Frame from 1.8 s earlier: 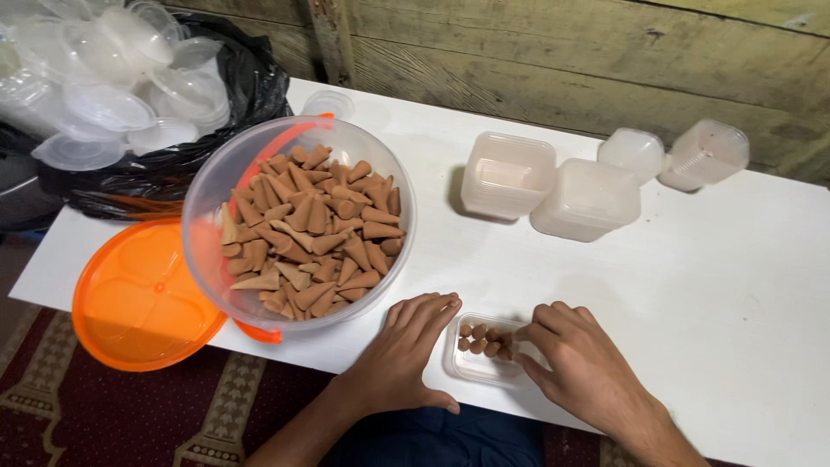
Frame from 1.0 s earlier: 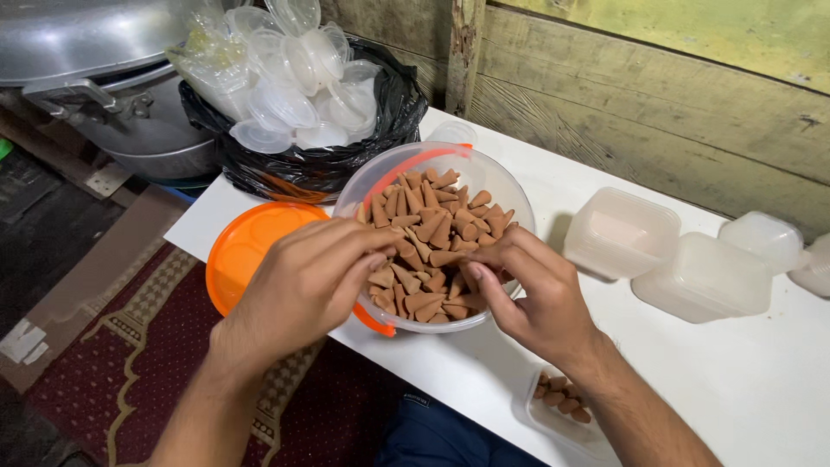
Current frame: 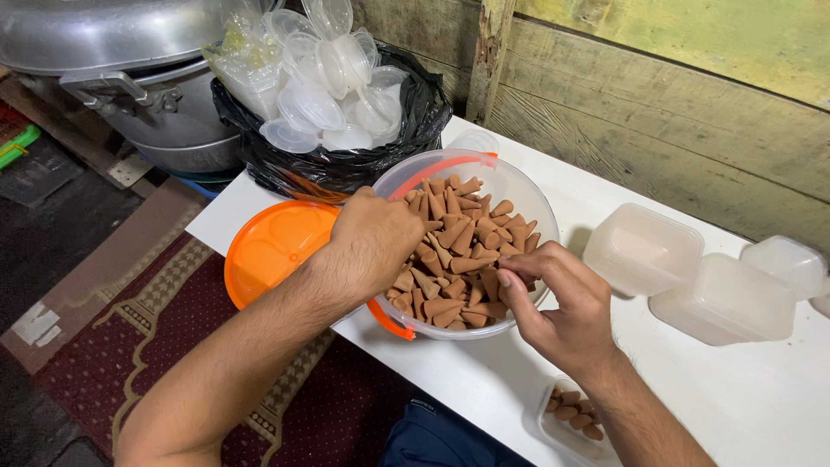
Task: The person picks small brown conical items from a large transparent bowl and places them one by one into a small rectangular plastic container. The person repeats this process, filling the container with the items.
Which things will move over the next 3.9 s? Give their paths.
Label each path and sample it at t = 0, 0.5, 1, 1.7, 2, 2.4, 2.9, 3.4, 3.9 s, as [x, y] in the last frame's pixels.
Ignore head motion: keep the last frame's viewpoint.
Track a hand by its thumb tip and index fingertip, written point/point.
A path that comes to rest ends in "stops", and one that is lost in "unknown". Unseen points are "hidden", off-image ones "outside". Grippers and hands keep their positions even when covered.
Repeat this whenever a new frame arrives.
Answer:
small brown cone: hidden hidden hidden [681, 415] [654, 451] [606, 443] [554, 418] stops
left hand: [387, 251]/[400, 239] [397, 253]/[404, 231] [466, 289]/[466, 263] outside/[661, 431] outside/[606, 380] outside/[577, 363] [556, 450]/[571, 367] [558, 438]/[570, 364] [560, 442]/[570, 364]
right hand: [504, 266]/[498, 263] [502, 267]/[497, 263] [485, 310]/[510, 283] [670, 423]/[676, 403] [651, 464]/[647, 440] [607, 452]/[601, 442] [563, 423]/[560, 416] [559, 421]/[555, 429] [571, 418]/[566, 425]

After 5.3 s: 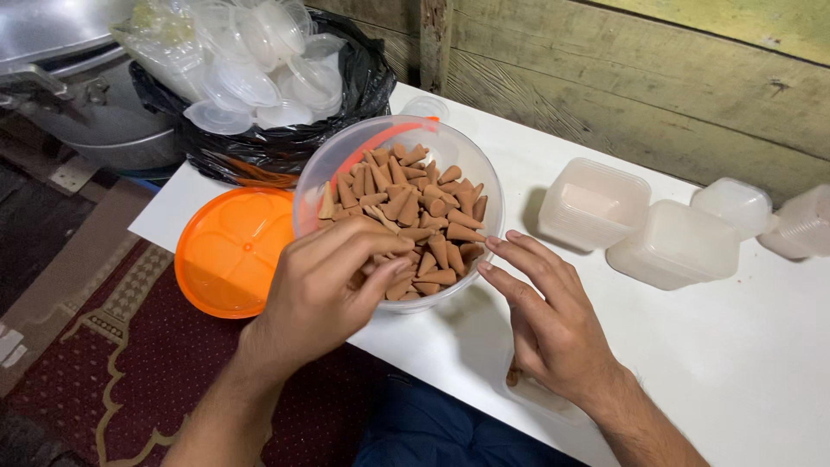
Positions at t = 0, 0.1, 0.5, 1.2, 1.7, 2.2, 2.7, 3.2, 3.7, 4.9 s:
small brown cone: hidden hidden hidden hidden hidden [465, 301] [547, 350] [575, 381] hidden hidden
left hand: [406, 258]/[403, 249] [391, 258]/[394, 246] [393, 256]/[396, 220] [381, 261]/[432, 232] [396, 262]/[401, 249] [471, 313]/[462, 289] [540, 367]/[566, 317] [512, 429]/[539, 317] [520, 410]/[538, 325] [522, 403]/[537, 324]
right hand: [524, 294]/[484, 267] [517, 290]/[477, 265] [508, 295]/[476, 268] [500, 298]/[475, 268] [497, 301]/[473, 267] [511, 319]/[524, 296] [553, 358]/[567, 361] [567, 388]/[572, 389] [541, 387]/[530, 379] [532, 383]/[530, 382]

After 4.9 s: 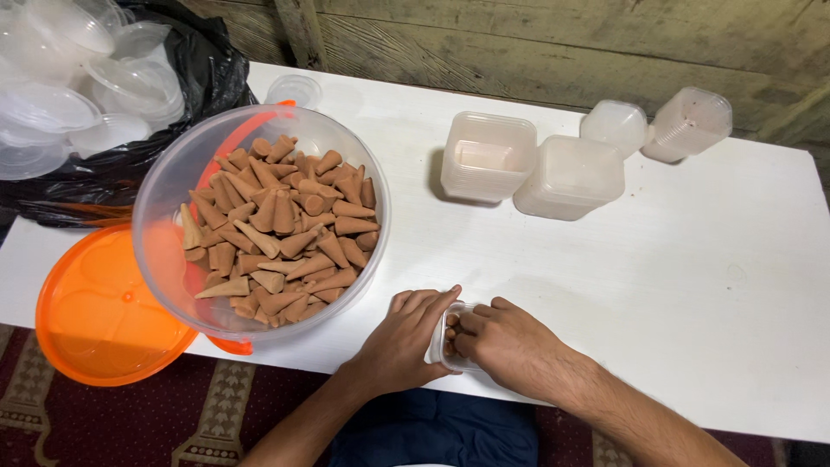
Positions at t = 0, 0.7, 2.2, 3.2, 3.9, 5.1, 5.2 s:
small brown cone: hidden hidden hidden [313, 239] [515, 317] hidden hidden
left hand: [462, 370]/[459, 290] [403, 433]/[423, 369] [234, 224]/[220, 211] [299, 257]/[295, 238] [475, 382]/[476, 353] [466, 368]/[469, 299] [467, 367]/[468, 299]
right hand: [469, 347]/[467, 347] [409, 256]/[402, 244] [367, 235]/[340, 233] [365, 247]/[356, 212] [527, 328]/[526, 317] [485, 352]/[482, 348] [486, 350]/[482, 350]

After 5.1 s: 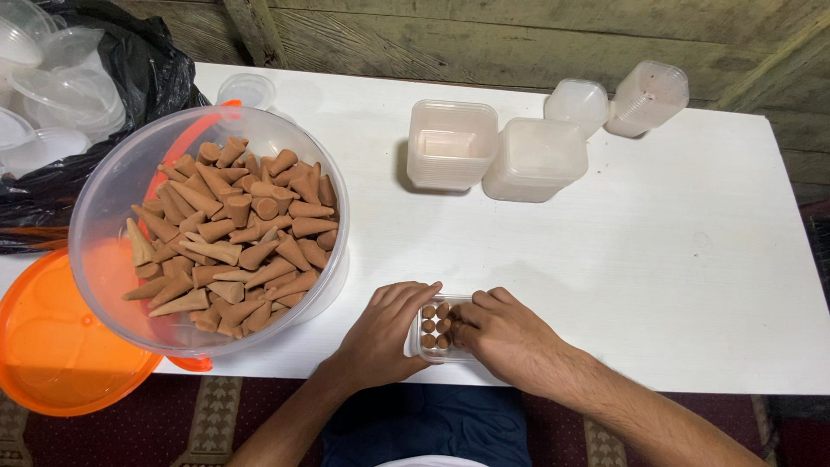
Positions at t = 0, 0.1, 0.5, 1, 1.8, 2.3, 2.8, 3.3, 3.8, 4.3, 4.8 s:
left hand: [444, 357]/[441, 287] [445, 356]/[441, 288] [445, 357]/[441, 287] [447, 360]/[441, 288] [445, 360]/[441, 289] [421, 402]/[417, 355] [186, 232]/[183, 207] [220, 233]/[210, 215] [230, 239]/[215, 229] [251, 272]/[262, 246] [456, 329]/[472, 321]
right hand: [462, 339]/[460, 336] [464, 337]/[460, 337] [460, 337]/[456, 336] [464, 340]/[451, 343] [469, 331]/[460, 332] [419, 253]/[409, 243] [305, 213]/[268, 214] [314, 214]/[270, 218] [317, 215]/[268, 221] [350, 230]/[339, 215] [487, 338]/[483, 317]

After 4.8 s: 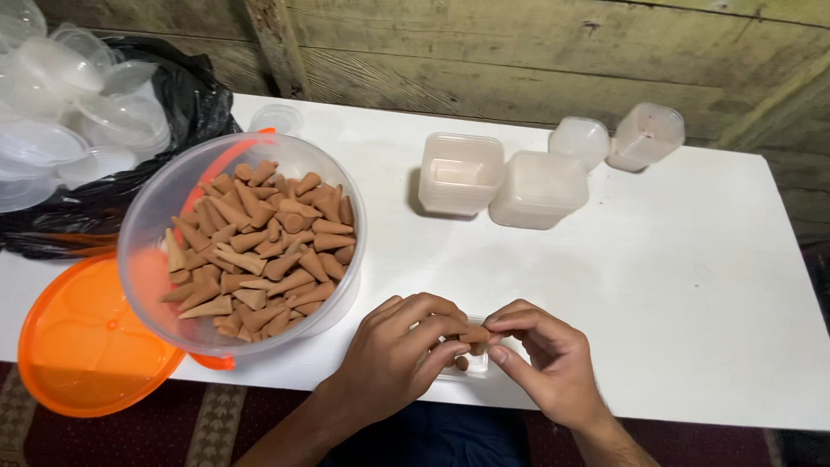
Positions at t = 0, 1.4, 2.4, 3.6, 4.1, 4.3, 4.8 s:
small brown cone: [475, 335] hidden [478, 364] stops
left hand: [464, 338]/[479, 330] [453, 391]/[449, 305] [452, 392]/[450, 305] [400, 400]/[405, 362] [224, 314]/[237, 295] [164, 264]/[174, 245] [214, 206]/[221, 205]
right hand: [493, 349]/[489, 329] [481, 363]/[478, 361] [491, 356]/[482, 364] [431, 308]/[427, 296] [323, 252]/[301, 249] stops

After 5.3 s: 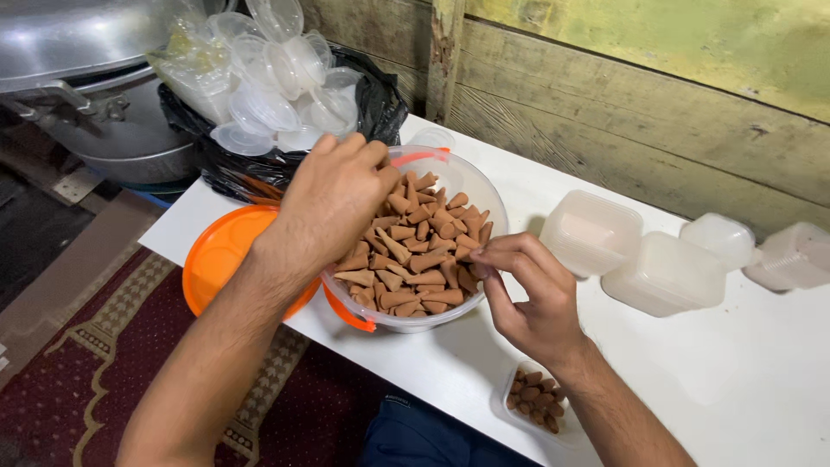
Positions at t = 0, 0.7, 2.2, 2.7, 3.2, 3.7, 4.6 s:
small clear rectangular plastic container: [537, 401] [537, 401] [551, 407] [552, 408] [552, 407] [554, 407] [562, 404]
small brown cone: hidden [601, 365] [581, 404] [582, 403] [580, 403] [584, 400] [595, 397]
left hand: [388, 195]/[384, 183] [556, 335]/[578, 348] [542, 443]/[546, 363] [540, 442]/[546, 363] [538, 441]/[545, 363] [541, 441]/[546, 362] outside/[549, 360]
right hand: [488, 259]/[472, 259] [602, 384]/[621, 374] [596, 411]/[590, 416] [593, 408]/[591, 416] [591, 408]/[591, 421] [591, 404]/[593, 412] [595, 404]/[605, 395]

